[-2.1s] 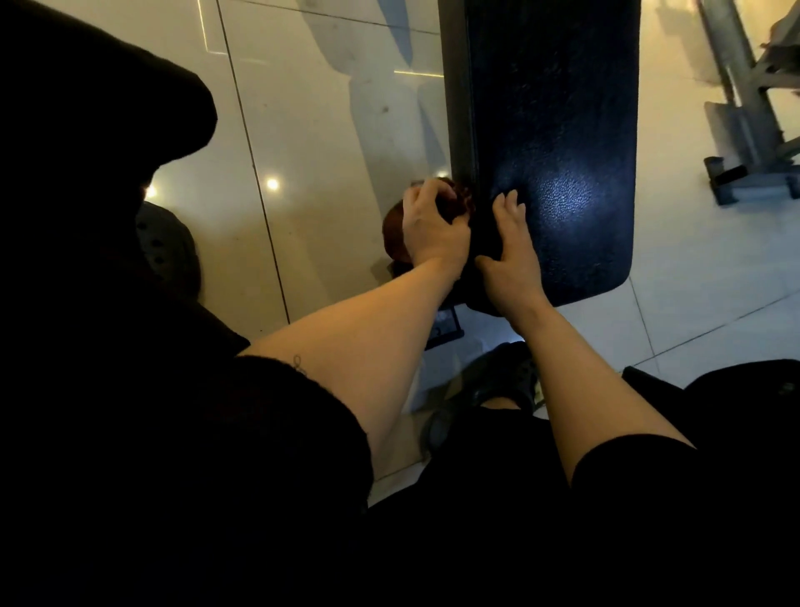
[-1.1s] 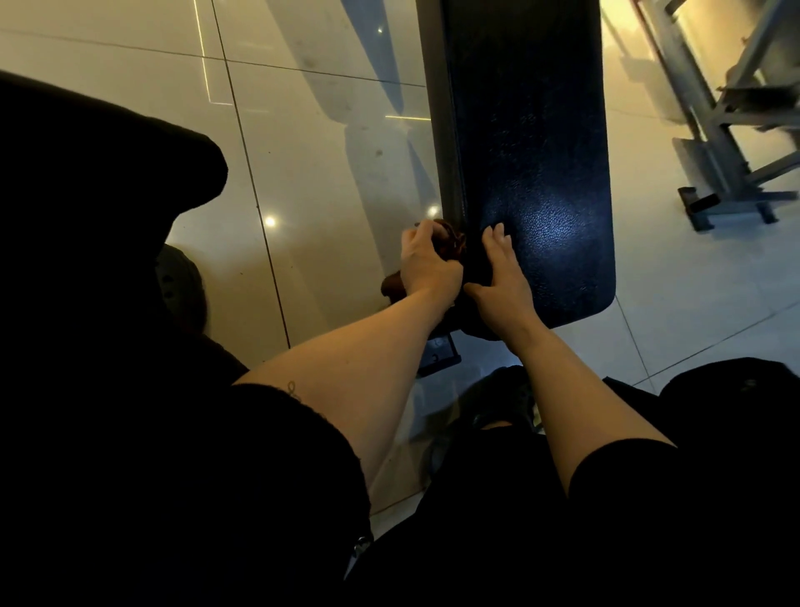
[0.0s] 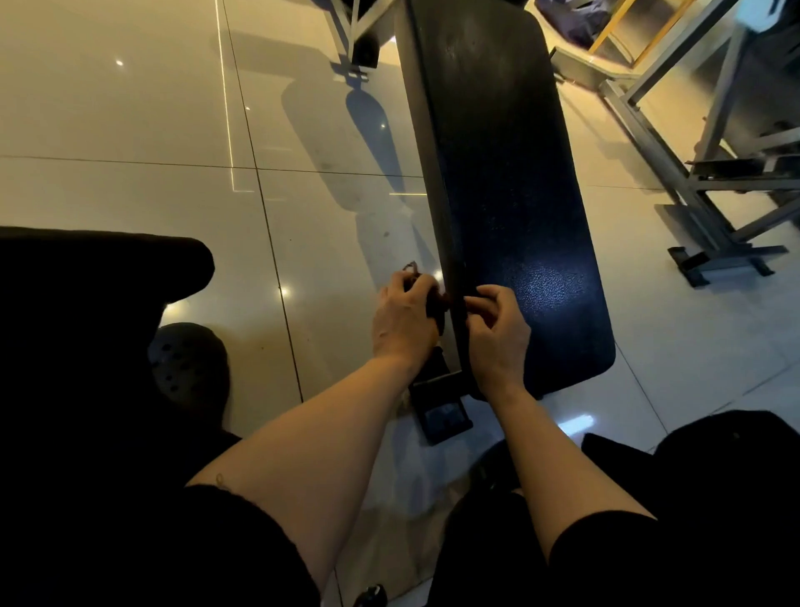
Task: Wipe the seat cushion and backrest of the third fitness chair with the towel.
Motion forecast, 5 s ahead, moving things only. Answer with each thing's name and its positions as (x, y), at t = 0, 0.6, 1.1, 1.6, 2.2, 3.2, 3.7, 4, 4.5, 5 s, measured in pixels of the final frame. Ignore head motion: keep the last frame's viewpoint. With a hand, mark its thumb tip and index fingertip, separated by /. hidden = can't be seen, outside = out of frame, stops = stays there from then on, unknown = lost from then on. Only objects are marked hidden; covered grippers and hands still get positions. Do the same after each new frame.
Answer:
dark red towel: (431, 300) (445, 275) (429, 287) (433, 343) (438, 302) (471, 386) (574, 474) (597, 491) (593, 441) (576, 396)
left hand: (427, 308)/(431, 285) (444, 305)/(454, 282) (436, 306)/(437, 286) (438, 362)/(436, 340) (459, 309)/(436, 294) (492, 400)/(484, 385) (616, 503)/(568, 465) (623, 517)/(594, 466) (600, 477)/(575, 424) (527, 440)/(550, 386)
right hand: (475, 318)/(475, 292) (487, 341)/(498, 305) (509, 357)/(506, 321) (520, 390)/(509, 349) (514, 365)/(506, 328) (523, 418)/(505, 381) (591, 472)/(568, 444) (598, 509)/(582, 477) (598, 446)/(600, 417) (574, 403)/(576, 384)

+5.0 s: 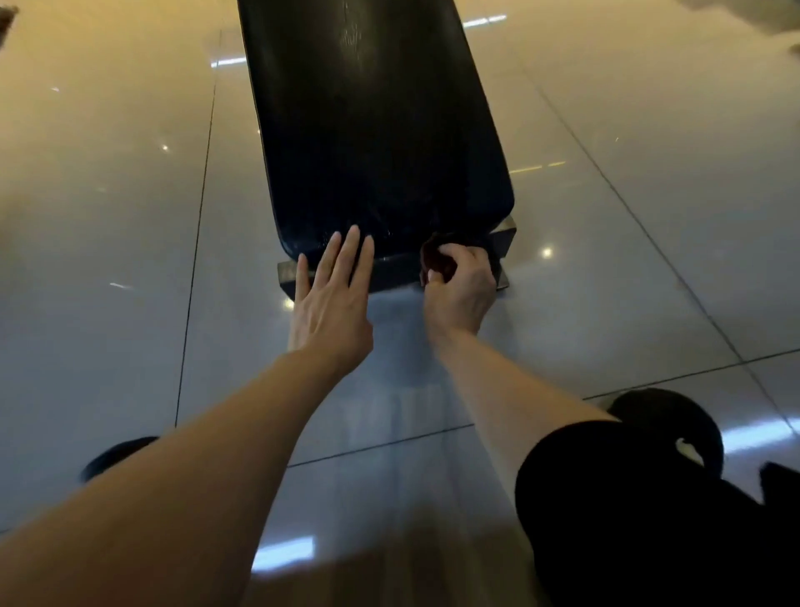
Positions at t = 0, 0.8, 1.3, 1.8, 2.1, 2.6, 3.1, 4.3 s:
dark red towel: (446, 258) (466, 241) (381, 263) (342, 255) (358, 256) (308, 321) (314, 275) (325, 296)
left hand: (365, 312)/(359, 228) (363, 317)/(364, 231) (301, 322)/(292, 245) (284, 307)/(286, 241) (297, 311)/(296, 244) (272, 316)/(259, 247) (270, 322)/(271, 245) (307, 308)/(290, 242)
right hand: (442, 266)/(447, 241) (456, 258)/(466, 237) (372, 279)/(370, 261) (340, 270)/(340, 248) (360, 281)/(356, 262) (307, 318)/(315, 306) (319, 299)/(316, 273) (334, 295)/(343, 278)

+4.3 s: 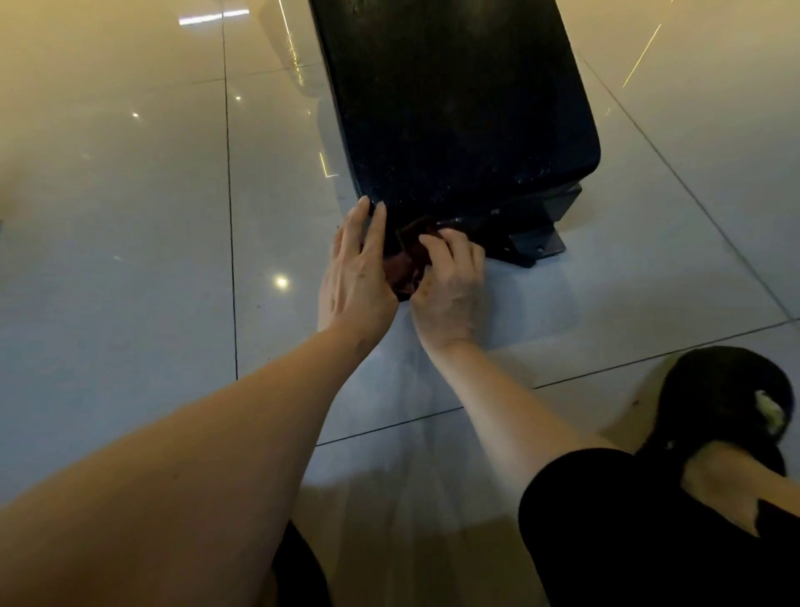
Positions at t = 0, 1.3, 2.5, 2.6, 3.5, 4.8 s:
dark red towel: (411, 257) (518, 222) (434, 239) (460, 223) (677, 150) (589, 98)
left hand: (390, 270)/(374, 200) (423, 275)/(438, 202) (349, 267)/(363, 202) (363, 274)/(377, 207) (660, 185)/(682, 71) (584, 167)/(563, 118)
right hand: (426, 255)/(426, 239) (519, 221)/(538, 198) (451, 246)/(445, 232) (471, 244)/(463, 223) (708, 148)/(703, 121) (592, 110)/(580, 89)

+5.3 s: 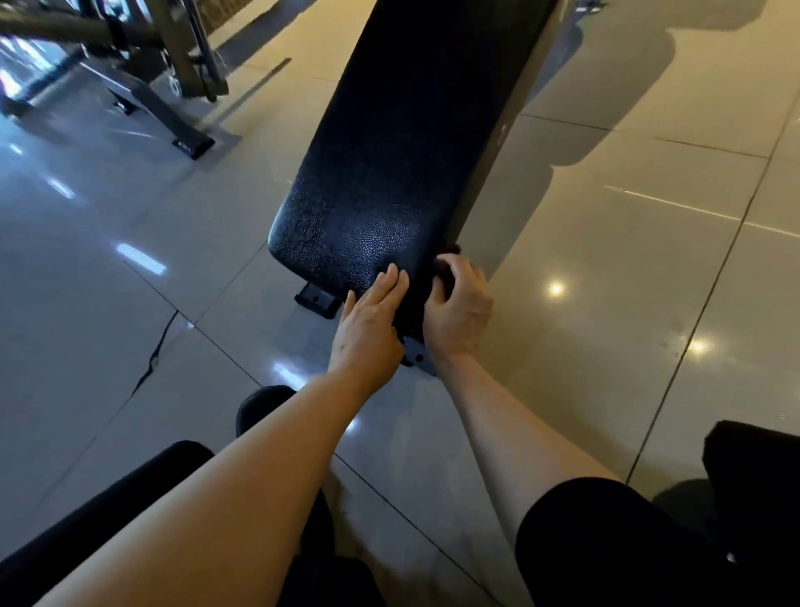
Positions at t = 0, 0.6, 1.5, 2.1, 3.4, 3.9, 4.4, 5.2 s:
dark red towel: (446, 270) (449, 281) (444, 303) (444, 277) (456, 263) (427, 320) (487, 230) (515, 145)
left hand: (384, 325)/(398, 263) (388, 326)/(398, 260) (383, 331)/(400, 263) (384, 328)/(400, 264) (376, 353)/(386, 288) (379, 339)/(387, 289) (420, 288)/(427, 236) (481, 187)/(475, 132)
right hand: (438, 280)/(435, 265) (440, 295)/(438, 274) (438, 315)/(432, 297) (437, 279)/(438, 261) (444, 279)/(453, 258) (423, 338)/(421, 317) (476, 244)/(492, 217) (509, 150)/(519, 127)

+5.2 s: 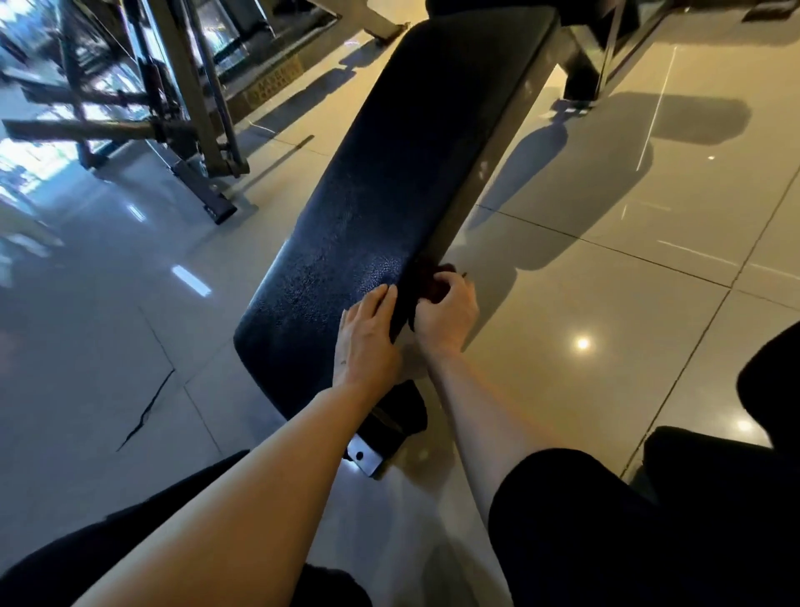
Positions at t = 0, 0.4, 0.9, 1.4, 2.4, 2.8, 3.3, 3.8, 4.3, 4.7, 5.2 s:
dark red towel: (434, 285) (430, 275) (429, 275) (428, 285) (427, 295) (437, 297) (439, 264) (448, 282) (432, 259) (433, 277) (476, 190)
left hand: (390, 329)/(390, 278) (397, 334)/(387, 280) (383, 341)/(390, 277) (381, 346)/(387, 279) (391, 348)/(386, 282) (393, 350)/(388, 283) (393, 349)/(388, 284) (391, 344)/(388, 285) (386, 322)/(388, 289) (400, 310)/(398, 284) (433, 252)/(431, 208)
right hand: (427, 291)/(440, 268) (417, 283)/(420, 267) (429, 281)/(431, 267) (433, 285)/(436, 269) (435, 298)/(429, 276) (442, 296)/(443, 276) (421, 273)/(430, 257) (449, 281)/(453, 264) (422, 282)/(426, 258) (418, 293)/(418, 271) (477, 197)/(481, 175)

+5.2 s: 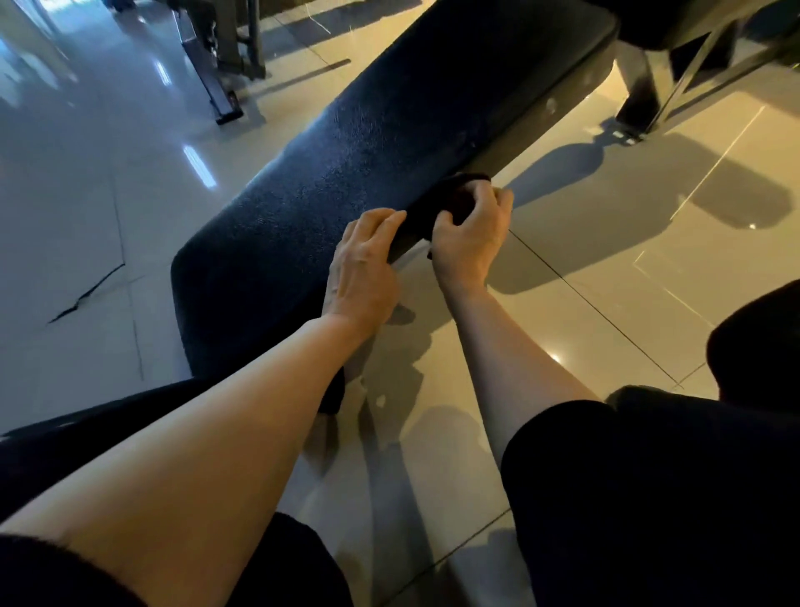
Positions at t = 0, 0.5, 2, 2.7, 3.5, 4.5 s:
dark red towel: (452, 203) (503, 166) (487, 177) (498, 176) (511, 222) (515, 157)
left hand: (380, 256)/(395, 206) (397, 241)/(415, 181) (403, 244)/(413, 180) (407, 248)/(412, 179) (410, 247)/(413, 180) (450, 196)/(464, 153)
right hand: (450, 211)/(463, 189) (485, 166)/(500, 147) (487, 171)/(494, 158) (488, 185)/(495, 164) (491, 235)/(489, 213) (501, 164)/(503, 145)

